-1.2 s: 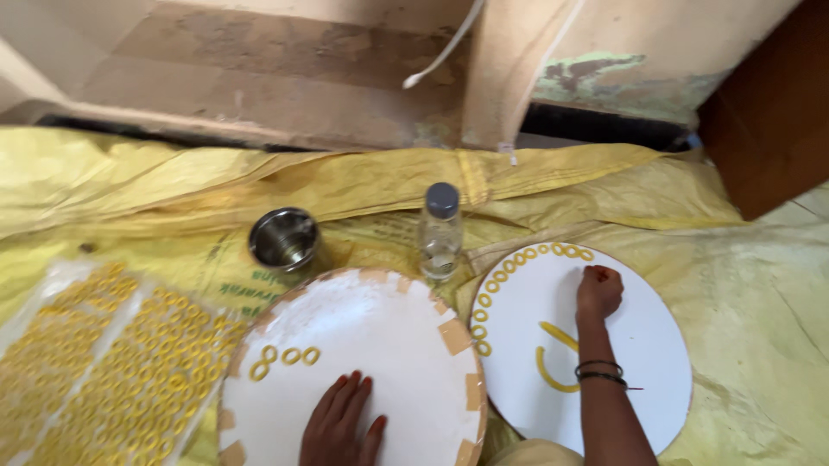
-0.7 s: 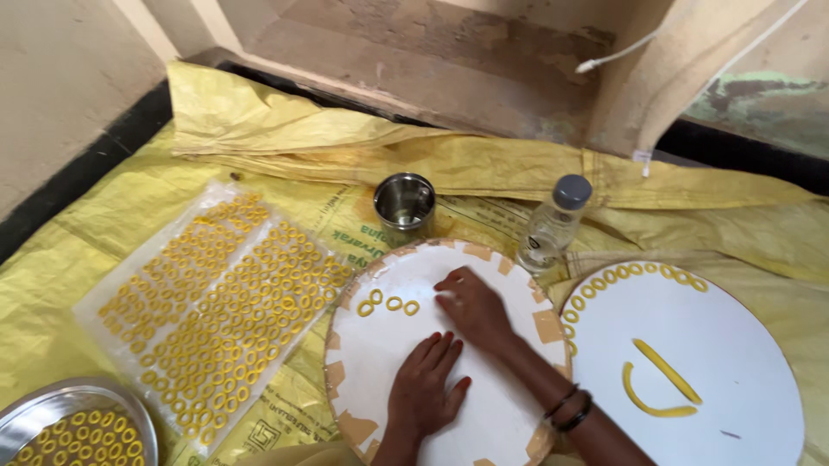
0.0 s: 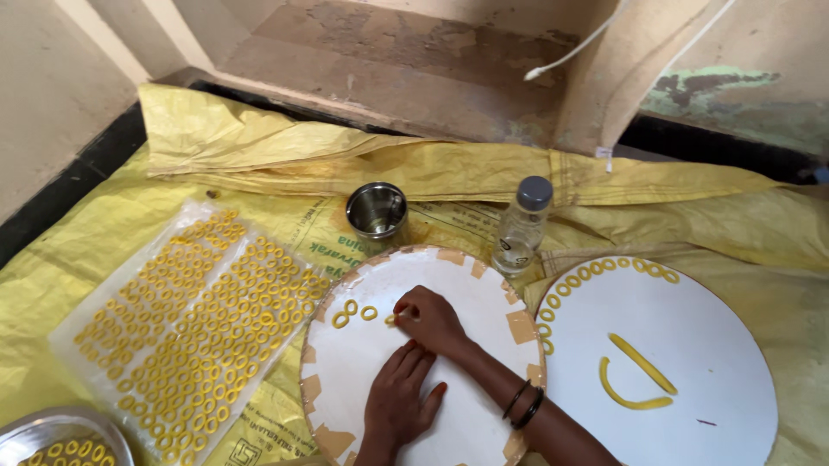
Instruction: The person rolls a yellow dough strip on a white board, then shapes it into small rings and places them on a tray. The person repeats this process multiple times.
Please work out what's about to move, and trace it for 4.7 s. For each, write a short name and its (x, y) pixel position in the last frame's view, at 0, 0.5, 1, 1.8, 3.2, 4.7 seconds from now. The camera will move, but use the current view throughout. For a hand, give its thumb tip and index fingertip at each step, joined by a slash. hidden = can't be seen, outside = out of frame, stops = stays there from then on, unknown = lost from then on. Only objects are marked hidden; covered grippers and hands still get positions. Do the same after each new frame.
yellow dough ring: (392, 318) (670, 292) (693, 303) (690, 286) stops
yellow dough ring: (369, 313) (369, 313) (369, 313) (369, 313) (664, 285) hidden
left hand: (441, 386)/(431, 351) (432, 392)/(424, 355) (419, 400)/(411, 359) (439, 393)/(430, 354) (454, 388)/(444, 349) (435, 405)/(425, 367)
right hand: (389, 314)/(392, 305) (655, 266)/(664, 267) (692, 296)/(715, 289) (690, 289)/(709, 290) (662, 265)/(669, 263) (713, 305)/(737, 303)

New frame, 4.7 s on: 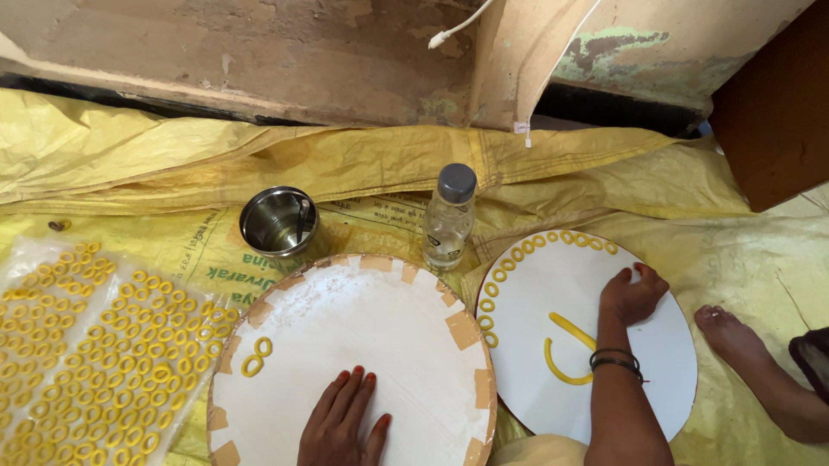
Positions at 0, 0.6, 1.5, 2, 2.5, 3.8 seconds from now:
left hand: (382, 417)/(366, 378) (382, 422)/(362, 386) (382, 419)/(358, 387) (379, 419)/(357, 384) (378, 417)/(361, 379) (414, 386)/(403, 367)
right hand: (629, 259)/(648, 254) (640, 245)/(653, 248) (627, 247)/(640, 252) (629, 231)/(631, 230) (629, 246)/(637, 237) (286, 321)/(276, 310)

